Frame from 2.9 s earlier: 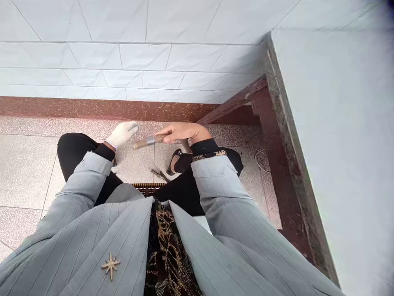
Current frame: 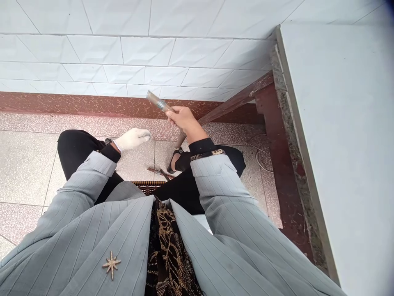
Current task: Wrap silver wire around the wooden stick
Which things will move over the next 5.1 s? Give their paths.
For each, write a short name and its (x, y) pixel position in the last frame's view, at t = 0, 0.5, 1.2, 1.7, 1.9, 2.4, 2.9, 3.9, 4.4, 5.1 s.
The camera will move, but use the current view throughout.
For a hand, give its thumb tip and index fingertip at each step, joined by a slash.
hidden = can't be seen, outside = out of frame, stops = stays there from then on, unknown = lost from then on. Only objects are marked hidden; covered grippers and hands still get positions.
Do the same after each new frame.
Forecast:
bent wooden stick with wire wrapping: (171, 111) (164, 144) (177, 109) (165, 122) (161, 144) (173, 111) (162, 128) (164, 122) (168, 115) (162, 131)
small coil of silver wire: (147, 137) (142, 133) (145, 136) (137, 125) (136, 123) (145, 135) (140, 133) (141, 130) (137, 125) (141, 132)
left hand: (148, 138)/(148, 142) (142, 133)/(143, 136) (146, 136)/(146, 141) (135, 125)/(139, 126) (134, 123)/(138, 125) (145, 136)/(145, 141) (141, 134)/(142, 139) (140, 132)/(141, 137) (138, 126)/(140, 130) (141, 132)/(141, 136)
right hand: (163, 112)/(164, 115) (164, 152)/(164, 151) (170, 103)/(172, 107) (163, 127)/(160, 127) (160, 151)/(158, 150) (164, 108)/(168, 111) (161, 133)/(157, 132) (163, 128)/(160, 126) (160, 123)/(155, 120) (161, 135)/(159, 134)

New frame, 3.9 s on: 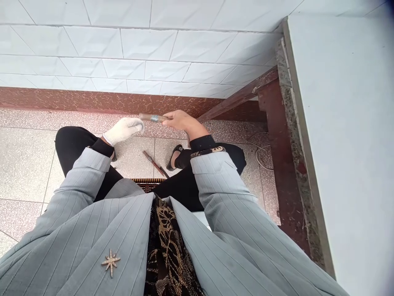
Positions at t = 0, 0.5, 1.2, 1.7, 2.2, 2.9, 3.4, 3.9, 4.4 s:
bent wooden stick with wire wrapping: (164, 119) (168, 112) (162, 128) (162, 133) (168, 114) (161, 136) (165, 113) (159, 139) (161, 118)
right hand: (163, 125)/(160, 123) (160, 120)/(155, 116) (162, 132)/(159, 131) (161, 140)/(154, 137) (163, 118)/(160, 115) (161, 143)/(153, 141) (158, 117)/(159, 116) (159, 148)/(156, 146) (156, 120)/(152, 118)

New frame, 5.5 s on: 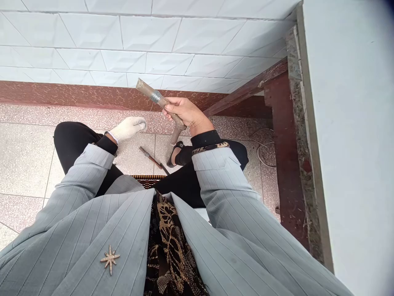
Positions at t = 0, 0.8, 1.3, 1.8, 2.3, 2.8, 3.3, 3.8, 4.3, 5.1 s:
bent wooden stick with wire wrapping: (166, 104) (182, 86) (170, 108) (162, 132) (169, 108) (167, 118) (172, 102) (160, 140) (173, 100) (161, 138)
small coil of silver wire: (143, 126) (141, 120) (139, 118) (132, 111) (144, 127) (135, 116) (143, 123) (141, 124) (144, 125) (140, 123)
left hand: (143, 126)/(144, 130) (141, 121)/(144, 126) (137, 120)/(142, 123) (131, 112)/(134, 116) (145, 127)/(145, 133) (137, 118)/(139, 122) (143, 125)/(144, 130) (140, 125)/(141, 129) (144, 126)/(145, 132) (140, 123)/(141, 128)
right hand: (161, 106)/(160, 106) (174, 89)/(173, 90) (167, 113)/(163, 111) (162, 139)/(153, 135) (164, 113)/(162, 111) (160, 124)/(154, 122) (164, 101)/(164, 101) (162, 145)/(156, 145) (165, 98)/(166, 101) (161, 144)/(155, 142)

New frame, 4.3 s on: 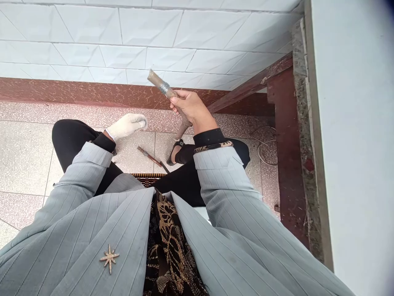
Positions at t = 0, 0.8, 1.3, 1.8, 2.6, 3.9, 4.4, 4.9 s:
bent wooden stick with wire wrapping: (174, 97) (161, 136) (177, 91) (162, 137) (167, 110) (165, 121) (164, 131) (169, 109)
small coil of silver wire: (143, 123) (140, 120) (145, 123) (139, 117) (144, 126) (139, 119) (136, 114) (146, 125)
left hand: (144, 124)/(144, 130) (140, 121)/(141, 126) (145, 125)/(147, 131) (138, 119)/(141, 123) (145, 126)/(144, 131) (139, 120)/(140, 126) (136, 115)/(137, 119) (147, 126)/(146, 133)
right hand: (165, 95)/(166, 99) (161, 143)/(155, 141) (168, 87)/(166, 92) (164, 143)/(159, 142) (163, 116)/(160, 113) (166, 126)/(160, 123) (163, 138)/(156, 135) (168, 114)/(164, 111)

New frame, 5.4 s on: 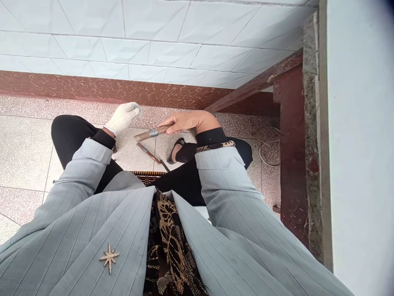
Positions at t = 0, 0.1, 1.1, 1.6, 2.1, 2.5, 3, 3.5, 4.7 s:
bent wooden stick with wire wrapping: (164, 129) (164, 127) (164, 132) (180, 86) (176, 100) (172, 111) (170, 106) (165, 132) (163, 131)
small coil of silver wire: (137, 110) (136, 110) (138, 113) (147, 122) (142, 115) (134, 109) (149, 125) (143, 120) (140, 116)
left hand: (137, 112)/(139, 117) (136, 111)/(138, 116) (138, 115)/(140, 119) (148, 123)/(149, 129) (141, 117)/(144, 121) (137, 112)/(139, 117) (149, 127)/(149, 131) (144, 122)/(144, 126) (141, 117)/(142, 122)
right hand: (163, 136)/(156, 132) (164, 135)/(156, 131) (162, 138)/(155, 134) (173, 89)/(169, 86) unknown

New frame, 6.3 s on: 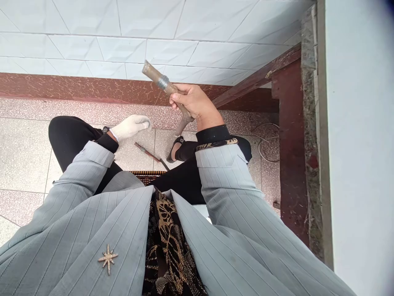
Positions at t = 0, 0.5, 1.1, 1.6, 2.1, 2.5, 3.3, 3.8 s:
bent wooden stick with wire wrapping: (173, 92) (162, 135) (168, 102) (161, 134) (170, 99) (163, 126) (167, 95) (161, 129)
small coil of silver wire: (147, 125) (143, 122) (148, 125) (144, 122) (145, 123) (143, 121) (142, 121) (136, 118)
left hand: (147, 125)/(147, 130) (143, 123)/(143, 128) (147, 126)/(147, 131) (145, 125)/(144, 128) (146, 123)/(146, 129) (143, 123)/(142, 128) (143, 121)/(144, 128) (137, 120)/(137, 124)
right hand: (164, 100)/(164, 98) (164, 139)/(160, 138) (163, 108)/(162, 107) (162, 138)/(157, 137) (162, 103)/(162, 102) (165, 131)/(161, 131) (157, 96)/(159, 100) (162, 137)/(158, 135)

